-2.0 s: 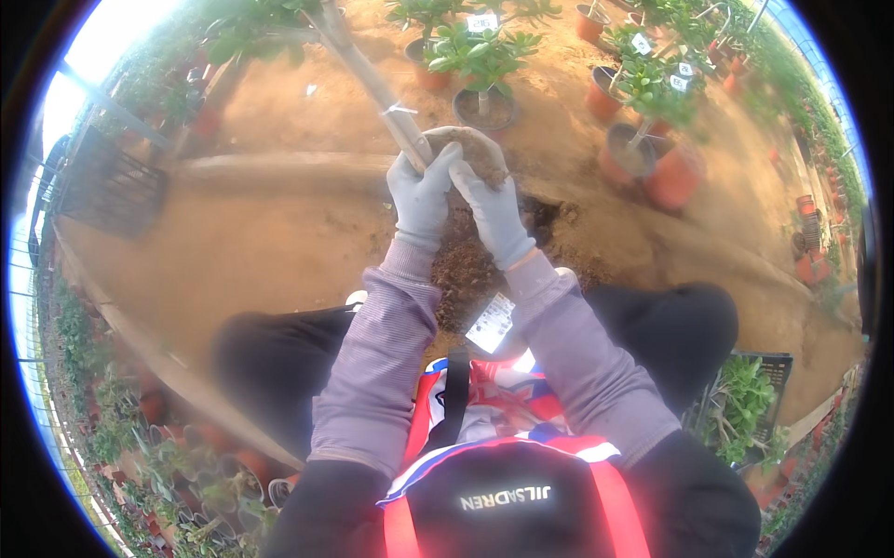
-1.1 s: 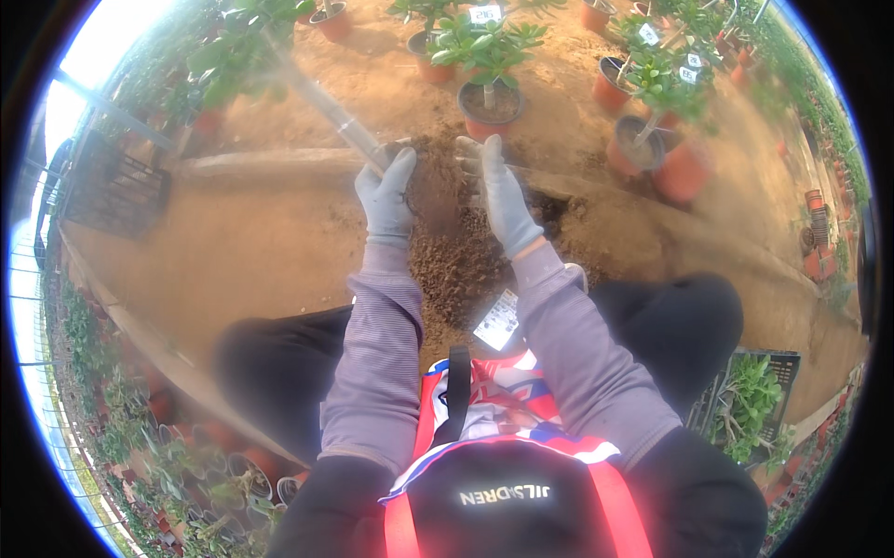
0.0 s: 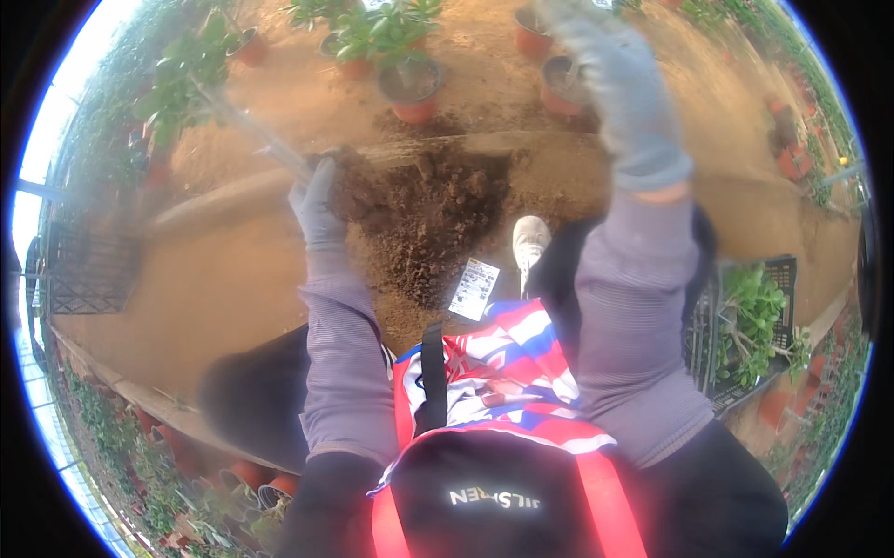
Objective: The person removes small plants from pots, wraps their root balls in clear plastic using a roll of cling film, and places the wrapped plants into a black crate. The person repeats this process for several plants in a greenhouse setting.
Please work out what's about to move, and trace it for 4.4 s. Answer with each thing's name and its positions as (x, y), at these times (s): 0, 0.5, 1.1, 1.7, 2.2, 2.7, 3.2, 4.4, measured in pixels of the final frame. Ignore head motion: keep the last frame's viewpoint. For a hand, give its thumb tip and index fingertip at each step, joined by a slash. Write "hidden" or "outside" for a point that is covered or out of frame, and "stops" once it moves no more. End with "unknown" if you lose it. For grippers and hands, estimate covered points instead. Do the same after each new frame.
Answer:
jade plant with thick trunk and root ball: (251, 128) (234, 125) (214, 144) (224, 160) (250, 145) (288, 122) (277, 138) (318, 118)
roll of clear cling film: hidden (610, 269) (610, 269) (607, 269) (642, 45) (402, 133) (381, 156) (416, 247)
left hand: (323, 164)/(325, 155) (291, 160)/(303, 158) (281, 194)/(288, 184) (296, 191)/(301, 184) (330, 185)/(327, 176) (365, 184)/(359, 155) (352, 190)/(353, 175) (388, 175)/(389, 170)
right hand: (555, 19)/(537, 13) (658, 310)/(664, 299) (623, 271)/(628, 272) (614, 270)/(618, 262) (682, 70)/(672, 54) (436, 131)/(431, 136) (411, 154)/(413, 122) (381, 190)/(389, 181)

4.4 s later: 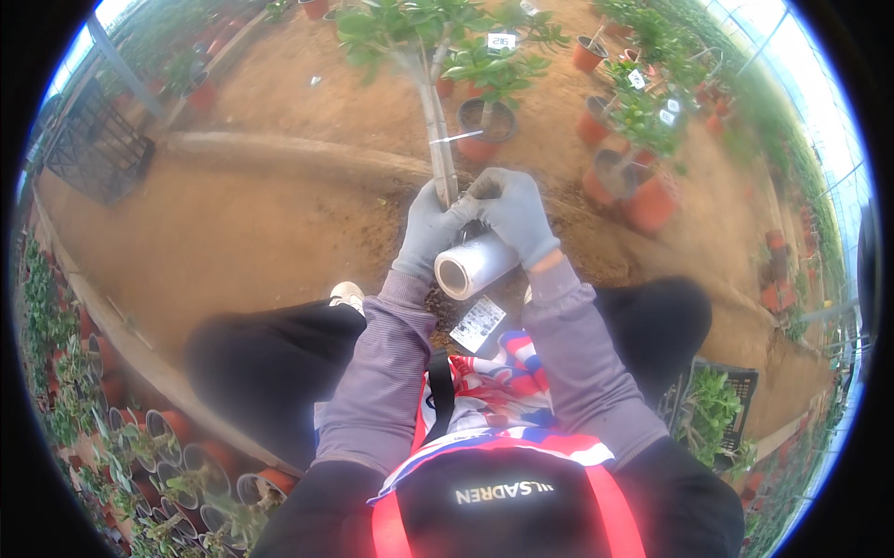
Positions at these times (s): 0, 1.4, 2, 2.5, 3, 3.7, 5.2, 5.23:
jade plant with thick trunk and root ball: (434, 119) (377, 58) (359, 56) (400, 30) (385, 38) (399, 19) (437, 3) (422, 3)
roll of clear cling film: (475, 265) (502, 92) (478, 112) (524, 92) (530, 111) (531, 101) (501, 189) (484, 230)
left hand: (474, 195)/(469, 191) (443, 134)/(446, 131) (420, 128)/(424, 132) (479, 127)/(473, 114) (463, 120)/(446, 89) (475, 123)/(470, 113) (464, 100)/(484, 89) (453, 94)/(470, 88)
right hand: (462, 205)/(471, 201) (507, 128)/(489, 113) (465, 145)/(458, 130) (513, 130)/(512, 107) (543, 153)/(529, 125) (527, 146)/(514, 125) (484, 209)/(508, 167) (473, 226)/(494, 179)

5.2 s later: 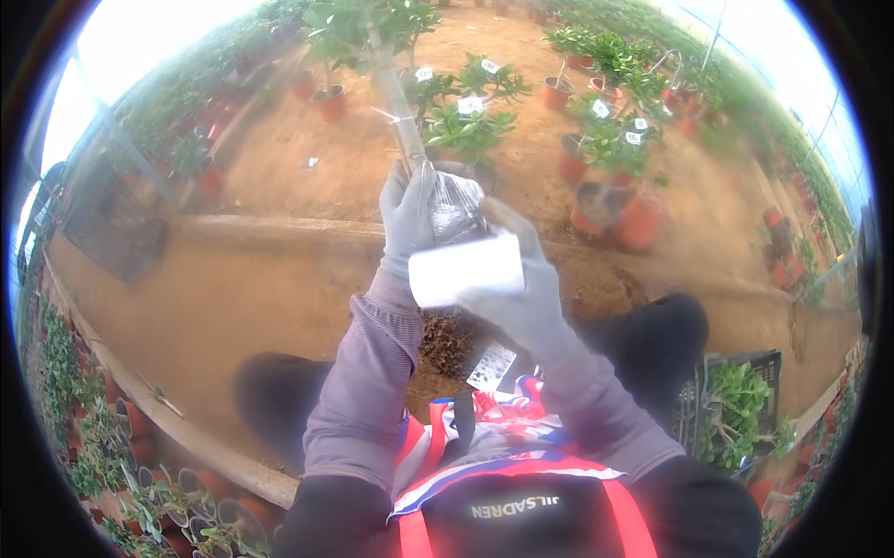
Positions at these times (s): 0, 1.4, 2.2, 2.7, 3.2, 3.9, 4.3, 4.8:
jade plant with thick trunk and root ball: (394, 98) (364, 105) (391, 96) (383, 169) (366, 214) (397, 176) (397, 147) (337, 122)
roll of clear cling film: (465, 272) (456, 316) (487, 190) (488, 238) (493, 317) (491, 336) stops
white printed paper label: (490, 368) (490, 368) (490, 368) (490, 368) (490, 368) (515, 263) (508, 182) (438, 151)
left hand: (430, 170)/(444, 162) (431, 169)/(430, 141) (462, 207)/(462, 182) (435, 211)/(438, 199) (404, 246)/(409, 239) (440, 222)/(441, 215) (466, 187)/(467, 171) (455, 162)/(451, 150)
right hand: (461, 273)/(472, 233) (446, 295)/(455, 252) (484, 221)/(489, 185) (470, 246)/(480, 243) (501, 324)/(511, 326) (526, 279)/(533, 280) (522, 233)/(520, 201) (429, 216)/(441, 176)

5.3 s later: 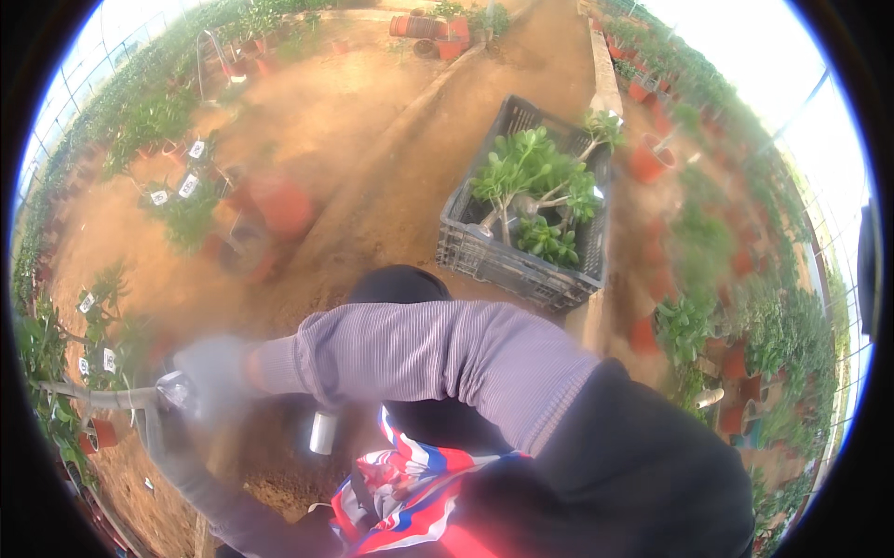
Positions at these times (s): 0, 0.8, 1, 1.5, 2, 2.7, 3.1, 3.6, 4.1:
jade plant with thick trunk and root ball: (101, 399) (178, 386) (202, 363) (398, 61) (468, 17) (460, 51) (450, 65) (435, 61) (423, 69)
white printed paper label: (170, 382) (271, 353) (320, 355) (544, 77) (555, 59) (521, 102) (520, 151) (513, 150) (534, 100)
left hand: (161, 406)/(148, 386) (251, 380)/(257, 374) (292, 380)/(288, 364) (470, 92)/(462, 109) (516, 35)/(512, 60) (491, 62)/(485, 79) (455, 65)/(453, 76) (440, 62)/(438, 71) (422, 62)/(424, 77)
right hand: (211, 421)/(199, 391) (309, 394)/(279, 357) (333, 396)/(319, 370) (570, 113)/(537, 110) (562, 91)/(557, 85) (526, 112)/(523, 119) (524, 157)/(522, 161) (515, 159)/(516, 163) (544, 116)/(542, 122)

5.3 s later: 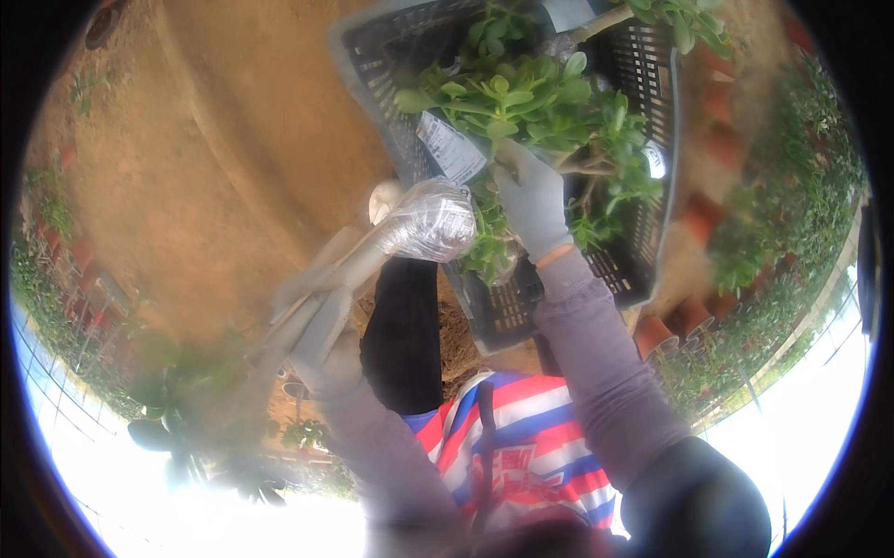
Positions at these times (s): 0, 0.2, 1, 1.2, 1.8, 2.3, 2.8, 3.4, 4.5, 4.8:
jade plant with thick trunk and root ball: (300, 318) (301, 307) (322, 113) (319, 101) (311, 96) (302, 91) (363, 67) stops
left hand: (343, 288)/(348, 265) (370, 257)/(388, 236) (433, 140)/(413, 120) (424, 127)/(408, 113) (411, 123)/(403, 111) (390, 113)/(383, 104) (390, 146)/(370, 110) (245, 399)/(242, 389) (110, 269)/(108, 227) (582, 348)/(581, 310)
right hand: (498, 168)/(499, 144) (531, 246)/(532, 223) (501, 307)/(500, 284) (511, 306)/(508, 283) (525, 304)/(517, 284) (520, 307)/(513, 287) (524, 302)/(522, 277) (578, 434)/(573, 429) (457, 400)/(449, 391) (441, 372)/(436, 371)

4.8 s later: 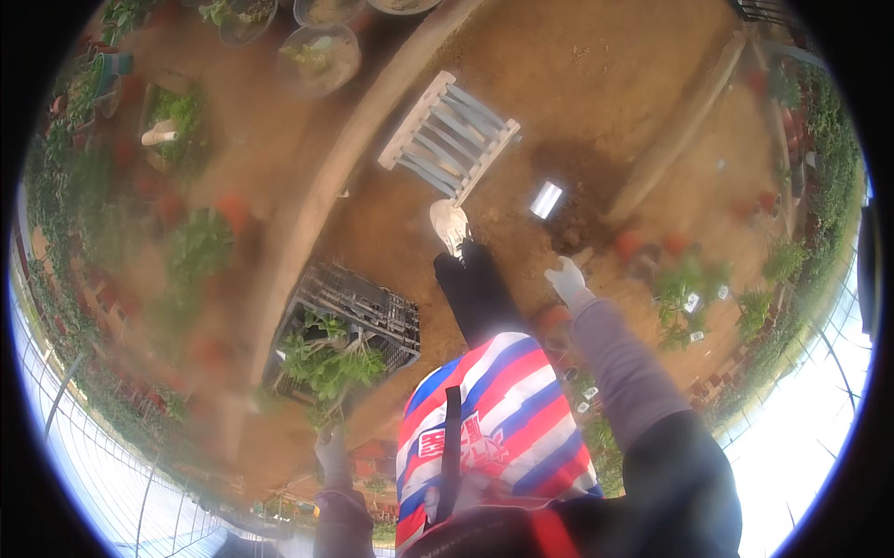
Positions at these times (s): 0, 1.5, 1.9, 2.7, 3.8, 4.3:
small folding stool with gray straps: (448, 138) outside hidden hidden hidden hidden
left hand: (342, 431)/(338, 422) outside unknown
right hand: (544, 268)/(559, 254) (648, 312)/(642, 307) unknown

